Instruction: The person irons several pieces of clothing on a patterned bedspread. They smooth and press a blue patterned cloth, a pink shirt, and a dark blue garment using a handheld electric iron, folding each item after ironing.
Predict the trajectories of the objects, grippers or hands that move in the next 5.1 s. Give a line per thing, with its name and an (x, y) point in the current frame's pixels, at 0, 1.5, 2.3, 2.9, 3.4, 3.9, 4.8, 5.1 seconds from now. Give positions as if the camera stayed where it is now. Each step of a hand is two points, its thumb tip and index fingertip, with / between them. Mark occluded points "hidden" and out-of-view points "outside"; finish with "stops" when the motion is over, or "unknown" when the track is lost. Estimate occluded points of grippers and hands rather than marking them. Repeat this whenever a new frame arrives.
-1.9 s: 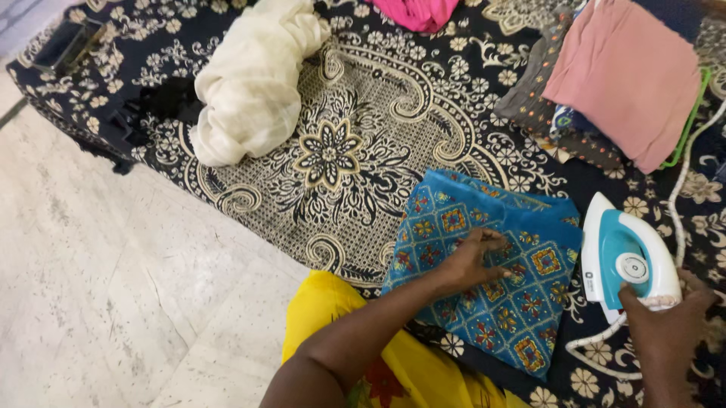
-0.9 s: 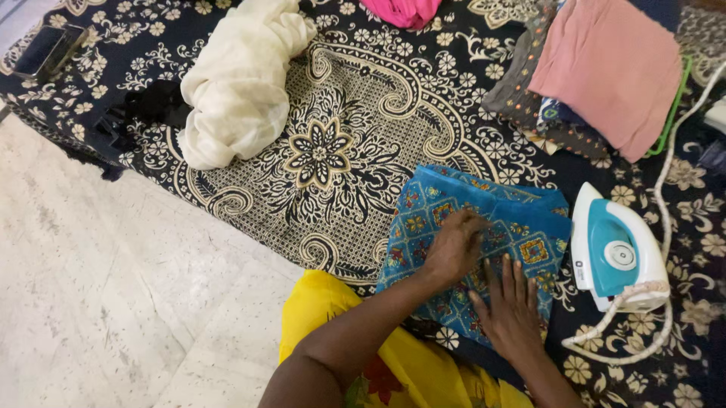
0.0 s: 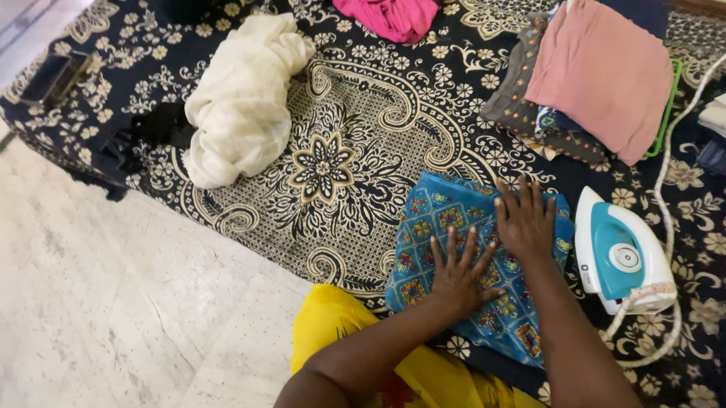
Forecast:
left hand: (504, 291)/(493, 242) (501, 289)/(489, 239) (494, 292)/(485, 245) (495, 287)/(489, 241) (493, 290)/(487, 244) (496, 283)/(488, 233) (487, 277)/(469, 230) (490, 285)/(479, 251)
right hand: (498, 201)/(502, 178) (502, 200)/(506, 176) (500, 253)/(519, 223) (509, 247)/(521, 225) (522, 214)/(540, 197) (507, 259)/(551, 233) (492, 305)/(528, 282) (488, 287)/(517, 268)

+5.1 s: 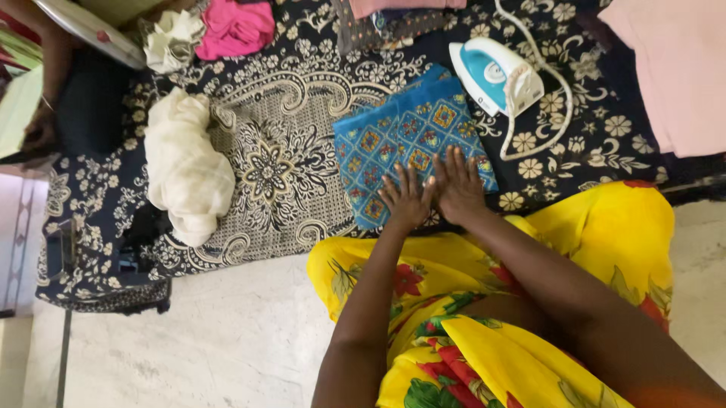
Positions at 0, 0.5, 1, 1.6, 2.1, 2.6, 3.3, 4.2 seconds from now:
blue patterned cloth: (414, 145) (414, 145) (414, 145) (414, 145) (414, 145) (414, 145) (410, 144) (428, 118)
left hand: (430, 179)/(408, 162) (381, 191)/(349, 177) (428, 164)/(407, 143) (400, 136)/(375, 120) (377, 142)/(352, 129) (369, 167)/(344, 156) (377, 179)/(359, 176) (441, 158)/(446, 142)
right hand: (428, 182)/(439, 151) (450, 174)/(471, 147) (424, 164)/(423, 136) (419, 124)/(423, 98) (426, 124)/(443, 95) (446, 146)/(467, 114) (459, 167)/(467, 149) (457, 166)/(470, 144)

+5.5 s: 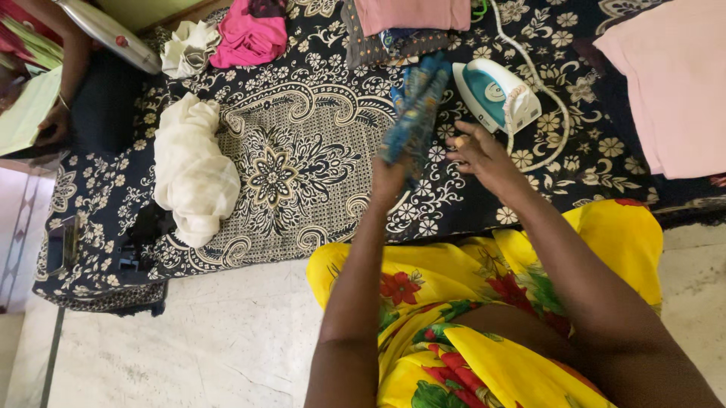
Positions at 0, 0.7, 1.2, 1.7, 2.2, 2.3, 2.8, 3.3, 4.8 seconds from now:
blue patterned cloth: (415, 118) (400, 163) (392, 176) stops
white and teal electric iron: (496, 94) (478, 100) (465, 91) (390, 159) (461, 104) (447, 103) (402, 161) (424, 130) (412, 153)
left hand: (409, 154)/(405, 140) (385, 176)/(366, 155) (406, 185)/(378, 156) (403, 197)/(354, 167) (397, 200)/(350, 166) (395, 200)/(346, 165) (392, 215)/(345, 172) stops
right hand: (460, 141)/(458, 125) (491, 125)/(516, 85) (480, 104)/(495, 79) (408, 180)/(418, 149) (470, 120)/(486, 98) (459, 125)/(477, 101) (421, 181)/(432, 151) (435, 148)/(448, 122) (425, 169)/(438, 140)

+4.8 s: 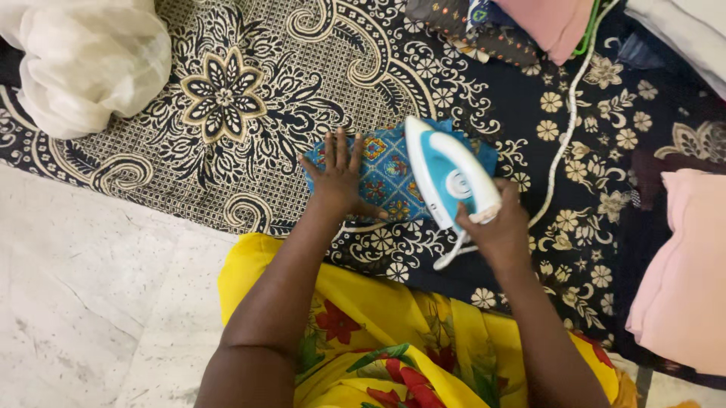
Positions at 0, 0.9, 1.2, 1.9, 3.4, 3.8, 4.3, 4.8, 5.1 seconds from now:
blue patterned cloth: (399, 173) (399, 173) (403, 174) (399, 165) (507, 139) (442, 208) (407, 204) stops
white and teal electric iron: (450, 175) (557, 157) (557, 157) (557, 157) (588, 181) (577, 183) (546, 199) (513, 215) (554, 208)
left hand: (383, 222)/(356, 135) (371, 164)/(359, 141) (383, 166)/(363, 148) (440, 213)/(432, 163) (442, 154)/(455, 137) (384, 227)/(399, 223) (415, 230)/(400, 165) (410, 236)/(389, 170) (412, 230)/(383, 168)
right hand: (458, 209)/(492, 184) (495, 184)/(519, 165) (475, 191)/(512, 154) (434, 199)/(446, 165) (569, 196)/(616, 177) (562, 198)/(595, 194) (535, 231)/(568, 208) (507, 230)/(514, 197) (552, 224)/(573, 193)

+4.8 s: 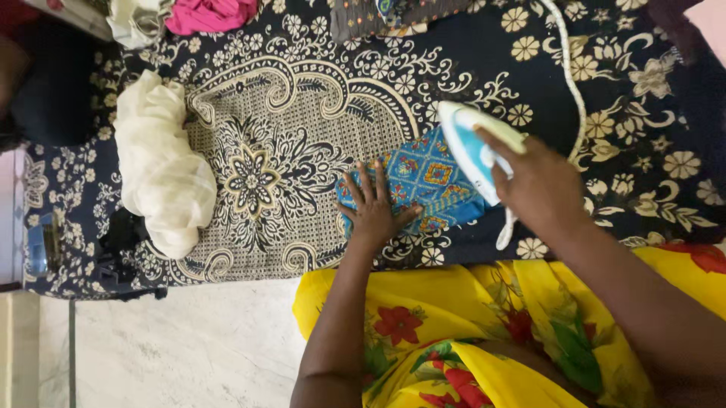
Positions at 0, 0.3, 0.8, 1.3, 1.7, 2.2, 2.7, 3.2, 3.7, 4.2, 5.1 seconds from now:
white and teal electric iron: (483, 150) (511, 124) (422, 176) (417, 178) (416, 182) (417, 181) (415, 181) (419, 179) (423, 177) (454, 157) (428, 182)
left hand: (423, 211)/(374, 163) (416, 206)/(367, 163) (418, 211)/(369, 154) (421, 205)/(370, 149) unknown
right hand: (493, 166)/(479, 130) (530, 137)/(525, 97) (452, 195)/(422, 162) (446, 188)/(422, 157) (447, 191)/(424, 160) (449, 192)/(426, 159) (447, 189)/(423, 158) (447, 188)/(427, 155) (444, 200)/(438, 146) (483, 166)/(470, 119) (467, 192)/(437, 157)

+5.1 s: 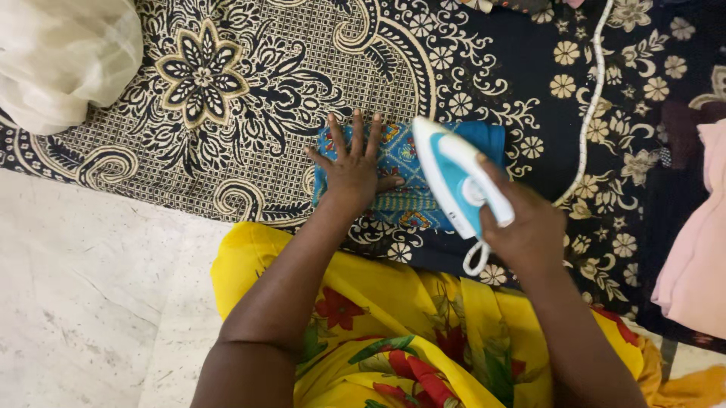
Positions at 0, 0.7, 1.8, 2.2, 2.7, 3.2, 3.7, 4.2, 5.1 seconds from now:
blue patterned cloth: (408, 177) (408, 177) (408, 177) (408, 177) (408, 176) (409, 174) (406, 173) (420, 192) (439, 174)
white and teal electric iron: (461, 177) (511, 153) (578, 130) stops
left hand: (403, 183)/(377, 117) (403, 188)/(378, 120) (406, 190)/(379, 117) (427, 200)/(416, 136) (385, 170)/(410, 135) (334, 165)/(345, 160) (346, 141)/(350, 140) (347, 147)/(355, 138) (380, 177)/(373, 149)
right hand: (489, 201)/(484, 156) (533, 191)/(539, 151) (545, 153)/(559, 132) (480, 183)/(478, 157) (502, 167)/(499, 158) (493, 191)/(484, 183) (489, 182)/(474, 179) (500, 197)/(491, 189) (495, 185)/(480, 167)

